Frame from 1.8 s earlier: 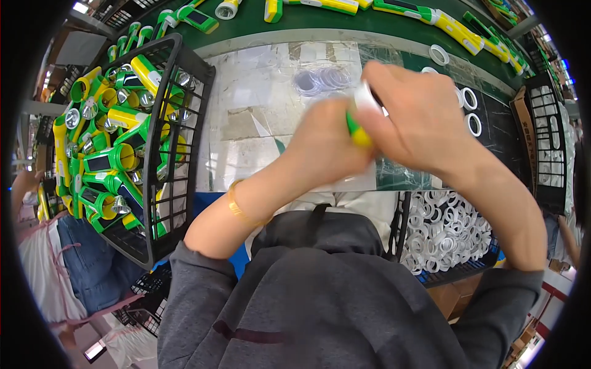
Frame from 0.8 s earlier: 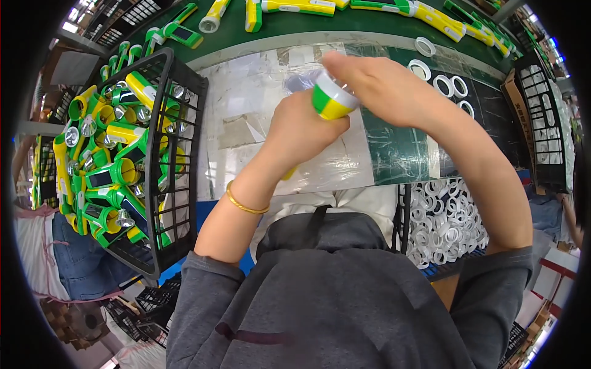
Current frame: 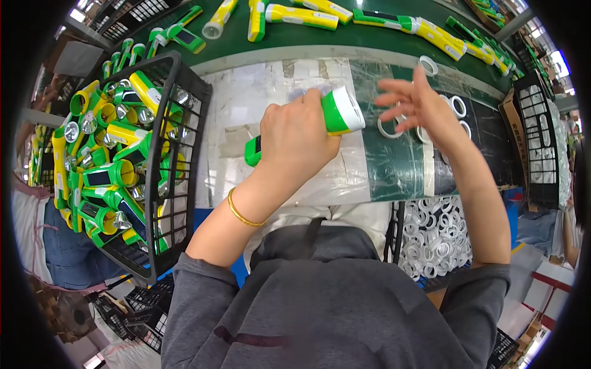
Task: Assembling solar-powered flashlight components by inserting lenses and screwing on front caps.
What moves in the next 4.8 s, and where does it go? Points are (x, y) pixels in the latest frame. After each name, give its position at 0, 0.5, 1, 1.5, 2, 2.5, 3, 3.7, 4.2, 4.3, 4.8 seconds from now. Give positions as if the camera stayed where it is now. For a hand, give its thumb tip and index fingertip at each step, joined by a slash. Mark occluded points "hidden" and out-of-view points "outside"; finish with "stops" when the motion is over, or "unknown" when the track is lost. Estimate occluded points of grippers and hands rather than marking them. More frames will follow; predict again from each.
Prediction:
green and yellow flashlight: (309, 125) (224, 1) (223, 15) stops
green and yellow flashlight: (148, 92) (148, 92) (135, 100) (266, 240) (339, 210) (329, 227) (313, 215) (309, 203) (316, 202) (315, 201) (313, 206)
left hand: (329, 124)/(316, 111) (270, 20)/(262, 4) (155, 120)/(165, 103) (281, 231)/(277, 180) (363, 249)/(349, 175) (352, 259)/(348, 186) (329, 237)/(327, 185) (327, 239)/(319, 171) (327, 248)/(328, 164) (326, 246)/(328, 164) (334, 236)/(326, 170)
right hand: (418, 69)/(380, 88) (412, 147)/(404, 143) (404, 149)/(399, 144) (341, 221)/(341, 167) (370, 220)/(365, 176) (352, 276)/(325, 211) (363, 146)/(366, 129) (367, 154)/(361, 135) (352, 227)/(326, 206) (355, 225)/(327, 207) (353, 223)/(321, 210)

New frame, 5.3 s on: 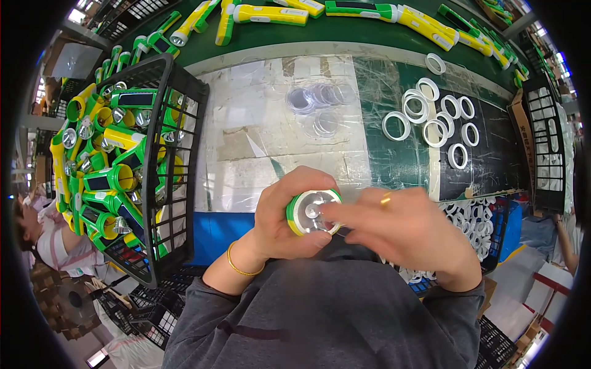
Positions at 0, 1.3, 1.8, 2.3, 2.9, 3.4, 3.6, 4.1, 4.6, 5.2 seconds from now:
green and yellow flashlight: (310, 215) (305, 213) (307, 208) (314, 212) (317, 184) (341, 178) (318, 259) (339, 152) (322, 135) (339, 162)
white ring cap: (396, 125) (396, 125) (387, 146) (321, 209) (340, 180) (366, 154) (333, 278) (397, 131) (384, 128) (365, 115)
white ring cap: (415, 106) (395, 110) (390, 97) stops
left hand: (332, 241)/(329, 181) (323, 239)/(316, 179) (322, 243)/(316, 173) (330, 258)/(317, 166) (360, 183)/(347, 149) (357, 196)/(362, 143) (340, 230)/(361, 193) (369, 158)/(369, 138) (350, 136)/(349, 122) (367, 157)/(368, 152)
right hand: (362, 223)/(337, 209) (402, 145)/(402, 115) (386, 160)/(381, 125) (346, 246)/(312, 202) (333, 219)/(348, 134) (349, 168)/(353, 134) (321, 260)/(331, 215) (371, 127)/(388, 120) (386, 85)/(370, 129) (391, 52)/(364, 93)

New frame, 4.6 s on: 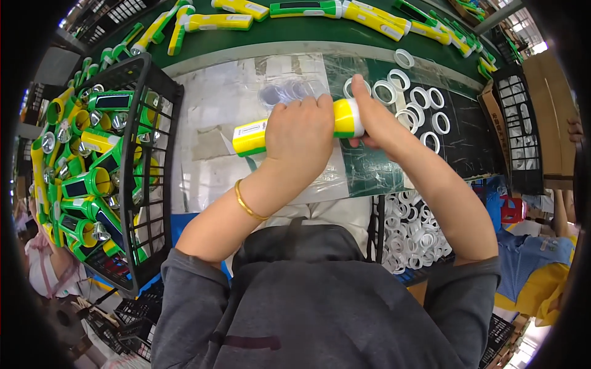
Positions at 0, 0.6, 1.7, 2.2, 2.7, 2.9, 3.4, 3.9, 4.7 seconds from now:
green and yellow flashlight: (295, 129) (313, 152) (315, 126) (310, 130) (313, 137) (311, 140) (308, 154) (308, 145) (315, 157)
white ring cap: (356, 118) (335, 105) (341, 92) (336, 109) (344, 111) (337, 111) (319, 111) (318, 125) (340, 106)
left hand: (323, 129)/(321, 115) (340, 144)/(341, 141) (345, 126)/(337, 109) (329, 141)/(322, 122) (345, 149)/(338, 123) (342, 148)/(336, 128) (339, 158)/(339, 144) (337, 156)/(328, 131) (354, 160)/(350, 148)
right hand: (356, 78)/(341, 122) (360, 46)/(335, 88) (346, 65)/(342, 82) (349, 108)/(341, 106) (354, 106)/(345, 81) (316, 93)/(342, 95) (316, 103)/(324, 97) (298, 138)/(324, 114) (352, 64)/(326, 78)

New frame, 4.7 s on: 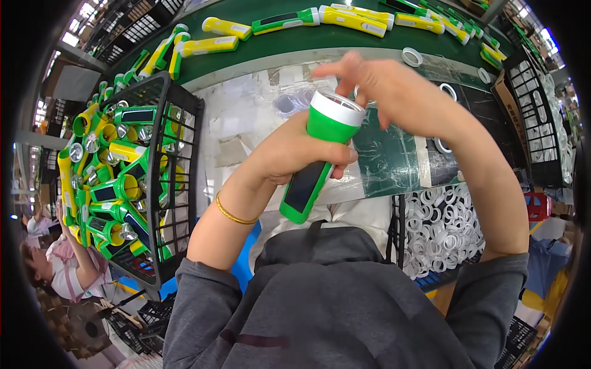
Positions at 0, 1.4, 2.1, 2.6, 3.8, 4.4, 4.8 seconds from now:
green and yellow flashlight: (319, 157) (317, 173) (319, 149) (310, 155) (304, 61) (223, 58) (223, 58)
white ring cap: (338, 107) (343, 149) (347, 130) (343, 137) (333, 31) (250, 48) (250, 48)
left hand: (355, 156)/(352, 146) (345, 186)/(355, 154) (341, 152)/(330, 131) (329, 160)/(324, 142) (324, 67)/(306, 41) (149, 128)/(138, 114) (143, 186)/(136, 170)
right hand: (335, 65)/(323, 82) (336, 172)/(318, 125) (339, 131)/(340, 108) (343, 133)/(332, 111) (356, 63)/(354, 37) (336, 132)/(325, 123) (333, 147)/(327, 137)

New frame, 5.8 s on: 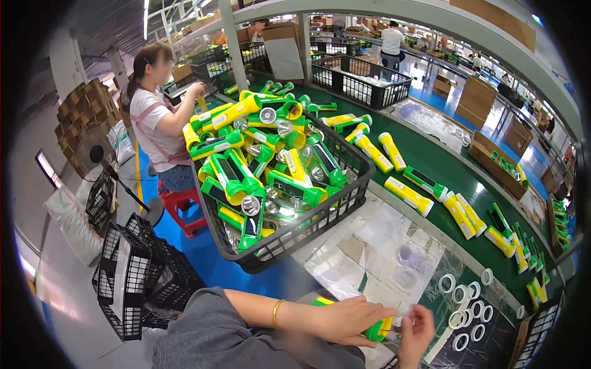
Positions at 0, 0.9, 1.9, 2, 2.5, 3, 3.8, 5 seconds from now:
green and yellow flashlight: (356, 319) (370, 321) (356, 319) (355, 306) (366, 306) (384, 319) (372, 307) (390, 319)
white ring cap: (447, 283) (447, 283) (447, 283) (447, 283) (447, 283) (447, 283) (405, 313) (405, 323)
clear round lens: hidden hidden hidden hidden (415, 286) (395, 318) (381, 306) hidden
left hand: (373, 345)/(395, 312) (375, 345)/(392, 315) (362, 332)/(379, 309) (363, 319)/(376, 297) (375, 319)/(388, 294) (389, 336)/(408, 303) (376, 328)/(395, 295) (397, 341)/(415, 321)
right hand: (398, 321)/(392, 315) (378, 335)/(379, 327) (380, 329)/(388, 312) (410, 301)/(420, 289) (418, 285)/(422, 287) (402, 313)/(407, 311) (403, 329)/(412, 290) (392, 336)/(415, 295)

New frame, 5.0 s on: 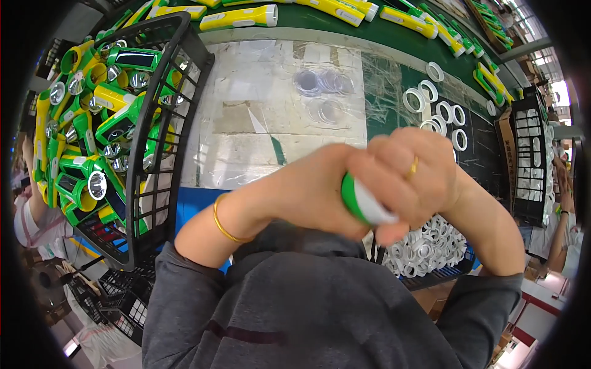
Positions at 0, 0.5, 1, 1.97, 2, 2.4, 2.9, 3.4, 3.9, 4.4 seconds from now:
green and yellow flashlight: (346, 196) (332, 148) (311, 117) (258, 7) stops
green and yellow flashlight: (118, 123) (118, 123) (118, 123) (110, 128) (113, 128) (76, 120) (282, 246) (328, 202) (329, 193) (331, 208)
white ring cap: (374, 201) (367, 116) (333, 59) (287, 7) stops
left hand: (379, 224)/(386, 178) (369, 153)/(367, 131) (330, 83)/(367, 86) (116, 124)/(121, 104) (120, 128)/(126, 106) (89, 119)/(77, 100) (278, 263)/(275, 191) (332, 230)/(326, 168) (348, 219)/(346, 160) (356, 236)/(360, 176)
right hand: (367, 240)/(361, 147) (383, 88)/(358, 86) (451, 67)/(401, 72) (353, 166)/(356, 163) (354, 167)/(356, 164) (346, 175)/(350, 165) (310, 229)/(305, 191) (388, 200)/(391, 184) (357, 211)/(355, 191) (352, 226)/(346, 209)

